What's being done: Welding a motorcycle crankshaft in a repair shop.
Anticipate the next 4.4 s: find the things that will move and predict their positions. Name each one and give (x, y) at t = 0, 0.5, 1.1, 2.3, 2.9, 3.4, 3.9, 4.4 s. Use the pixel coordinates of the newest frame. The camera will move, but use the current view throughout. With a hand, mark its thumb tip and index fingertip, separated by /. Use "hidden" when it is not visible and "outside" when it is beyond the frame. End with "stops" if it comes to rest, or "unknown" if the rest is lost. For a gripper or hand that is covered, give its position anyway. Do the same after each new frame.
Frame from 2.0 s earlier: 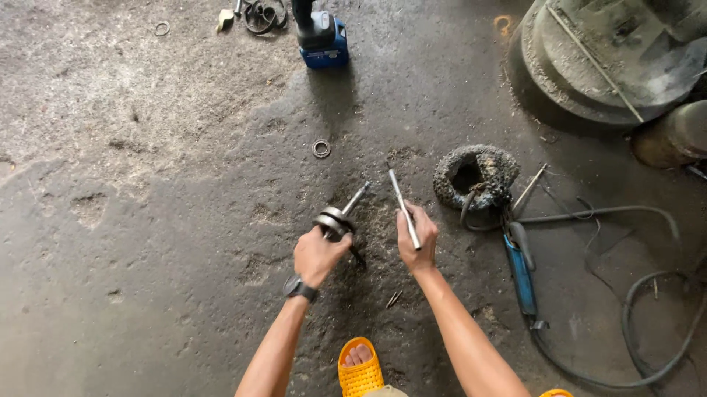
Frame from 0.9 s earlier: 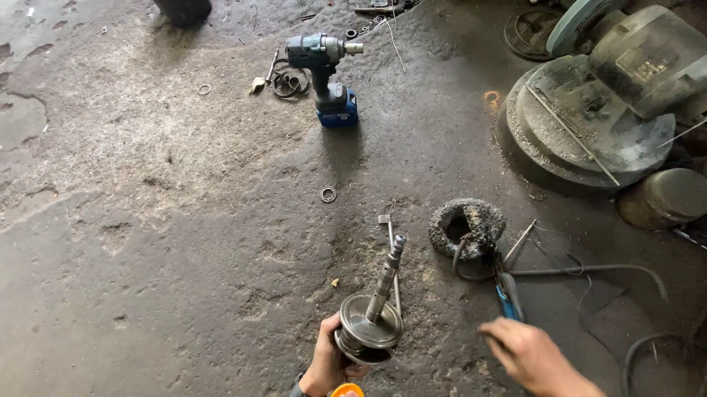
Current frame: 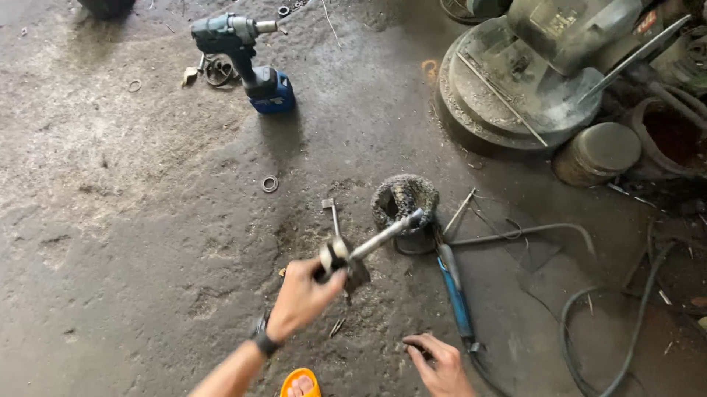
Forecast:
steel motorcycle crankshaft: (348, 260) (378, 209) (379, 210) (384, 208) stops
blue welding electrode holder: (452, 281) (457, 276) (461, 270) (521, 293) (498, 282) stops
left hand: (342, 272)/(340, 265) (375, 225)/(367, 220) (374, 220)/(370, 216) (389, 227)/(382, 215) (392, 228)/(381, 211) (393, 228)/(379, 213) (396, 231)/(399, 210) (390, 226)/(381, 215)
right hand: (413, 346)/(410, 339) (462, 316)/(477, 306) (459, 300)/(473, 293) (511, 322)/(532, 309) (486, 303)/(511, 291) (485, 304)/(510, 289) (485, 303)/(506, 289) (490, 303)/(512, 290)

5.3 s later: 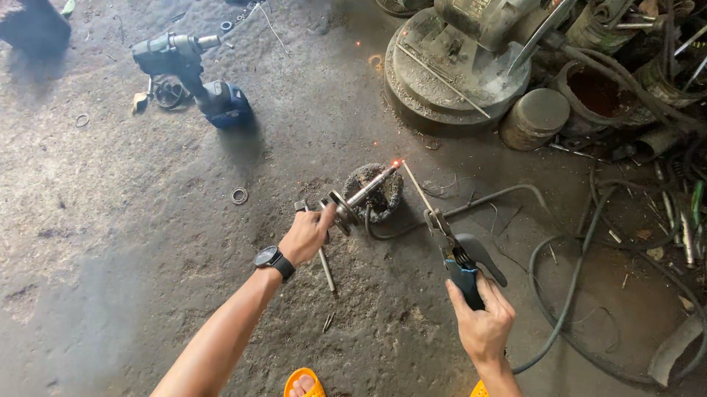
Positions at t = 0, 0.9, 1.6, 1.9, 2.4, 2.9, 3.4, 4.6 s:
left hand: (332, 206)/(322, 229) (339, 213)/(331, 226) (342, 218)/(332, 226) (348, 223)/(342, 218) (352, 224)/(339, 224) (350, 223)/(344, 223) (341, 210)/(328, 231) (346, 215)/(334, 227)
right hand: (451, 283)/(471, 269) (450, 283)/(467, 267) (454, 279)/(469, 264) (449, 276)/(466, 262) (446, 277)/(462, 263) stops

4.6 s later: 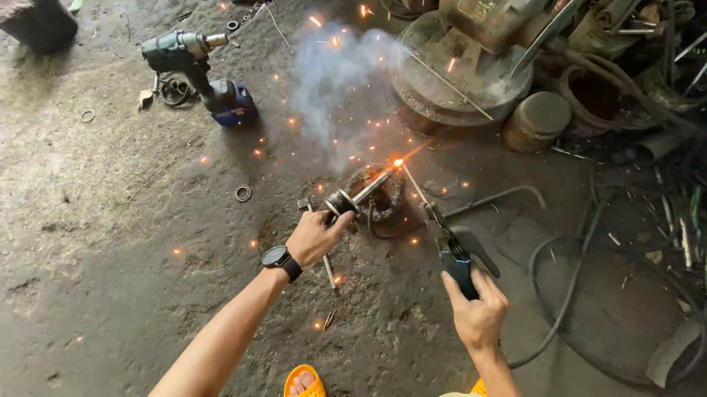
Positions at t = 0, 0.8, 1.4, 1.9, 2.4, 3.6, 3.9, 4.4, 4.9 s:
left hand: (349, 217)/(336, 228) (343, 211)/(347, 208) (348, 210)/(333, 227) (337, 201)/(320, 234) (337, 210)/(344, 211) (341, 206)/(324, 230) (334, 212)/(345, 197) (351, 218)/(346, 216) (338, 204)/(321, 235)

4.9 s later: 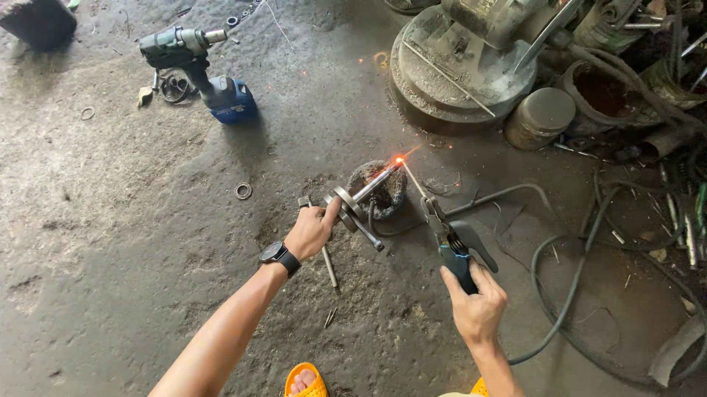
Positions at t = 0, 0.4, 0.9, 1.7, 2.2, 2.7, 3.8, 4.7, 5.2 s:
steel motorcycle crankshaft: (348, 203) (347, 203) (346, 201) (348, 204) (347, 207) (347, 204) (347, 207) (344, 208) (308, 275)
blue welding electrode holder: (453, 246) (453, 245) (455, 243) (451, 245) (450, 247) (452, 246) (456, 247) (418, 298) (426, 272)
left hand: (338, 202)/(320, 233) (333, 208)/(335, 202) (346, 211)/(336, 224) (339, 204)/(320, 229) (336, 211)/(339, 205) (346, 213)/(338, 223) (334, 203)/(324, 225) (334, 206)/(317, 231) (279, 275)/(307, 279)
right hand: (446, 269)/(458, 259) (445, 270)/(459, 260) (449, 267)/(461, 254) (445, 268)/(461, 256) (444, 269)/(461, 252) (445, 269)/(459, 257) (450, 271)/(463, 257) (431, 319)/(433, 300) (448, 324)/(458, 291)

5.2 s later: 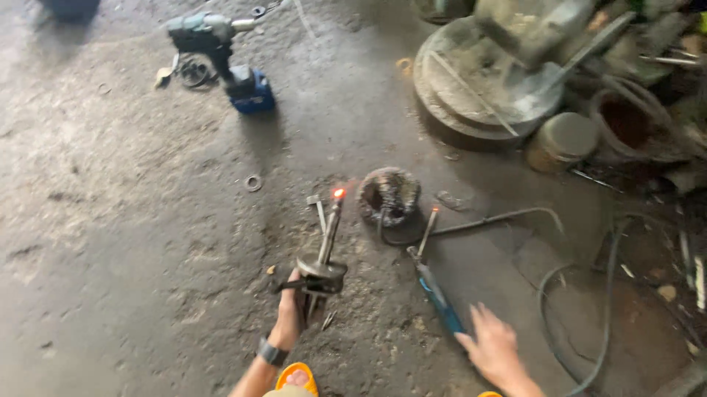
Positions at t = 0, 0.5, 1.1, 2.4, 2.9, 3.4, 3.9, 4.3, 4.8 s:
steel motorcycle crankshaft: (321, 272) (304, 260) (315, 252) (319, 244) stops
metal rod chipping hammer: (323, 221) (323, 221) (326, 191) (323, 208) (322, 208) (323, 206) (321, 204) (316, 205) (331, 206)
left hand: (294, 270)/(320, 275) (285, 269)/(312, 281) (294, 256)/(321, 268) (298, 253)/(325, 261) (300, 253)/(328, 260) (300, 250)/(326, 261) (308, 245)/(325, 263) (308, 245)/(324, 263) (301, 255)/(327, 259)
right hand: (457, 332)/(469, 300) (363, 273)/(367, 258) (343, 196)/(346, 196) (326, 211)/(324, 204) (326, 211)/(324, 205) (326, 210)/(324, 204) (324, 208)/(323, 200) (322, 206)/(321, 200) (334, 207)/(331, 201)

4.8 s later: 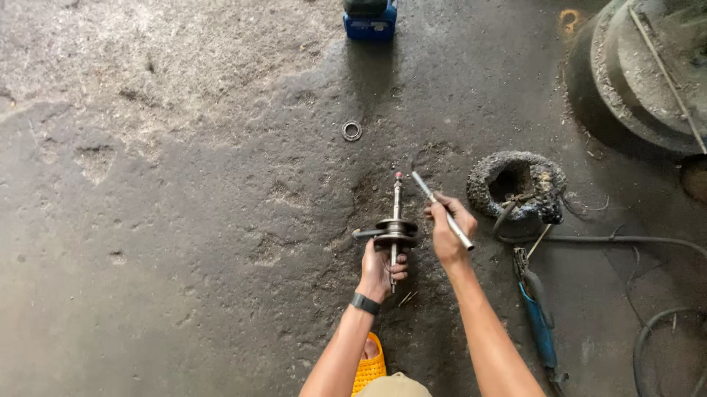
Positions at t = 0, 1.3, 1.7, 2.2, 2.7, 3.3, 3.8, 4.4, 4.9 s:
steel motorcycle crankshaft: (395, 229) (394, 227) (394, 227) (393, 226) (393, 225) (392, 226) (375, 227) (480, 204) (504, 212)
metal rod chipping hammer: (442, 210) (428, 204) (426, 204) (420, 202) (414, 201) (422, 203) (406, 210) stops
blue welding electrode holder: (535, 305) (535, 305) (535, 305) (535, 305) (535, 305) (535, 305) (535, 305) (522, 309) (687, 378)
left hand: (369, 236)/(398, 248) (366, 233)/(404, 251) (365, 232)/(403, 249) (365, 230)/(403, 246) (373, 226)/(399, 249) (396, 229)/(405, 246) (371, 226)/(375, 249) (472, 232)/(447, 217) (498, 243)/(490, 222)
right hand: (436, 203)/(433, 193) (426, 200)/(423, 190) (424, 199)/(421, 191) (420, 200)/(417, 191) (415, 198)/(412, 191) (420, 199)/(424, 189) (464, 263)/(455, 246) (503, 328)/(530, 316) (634, 380)/(664, 382)

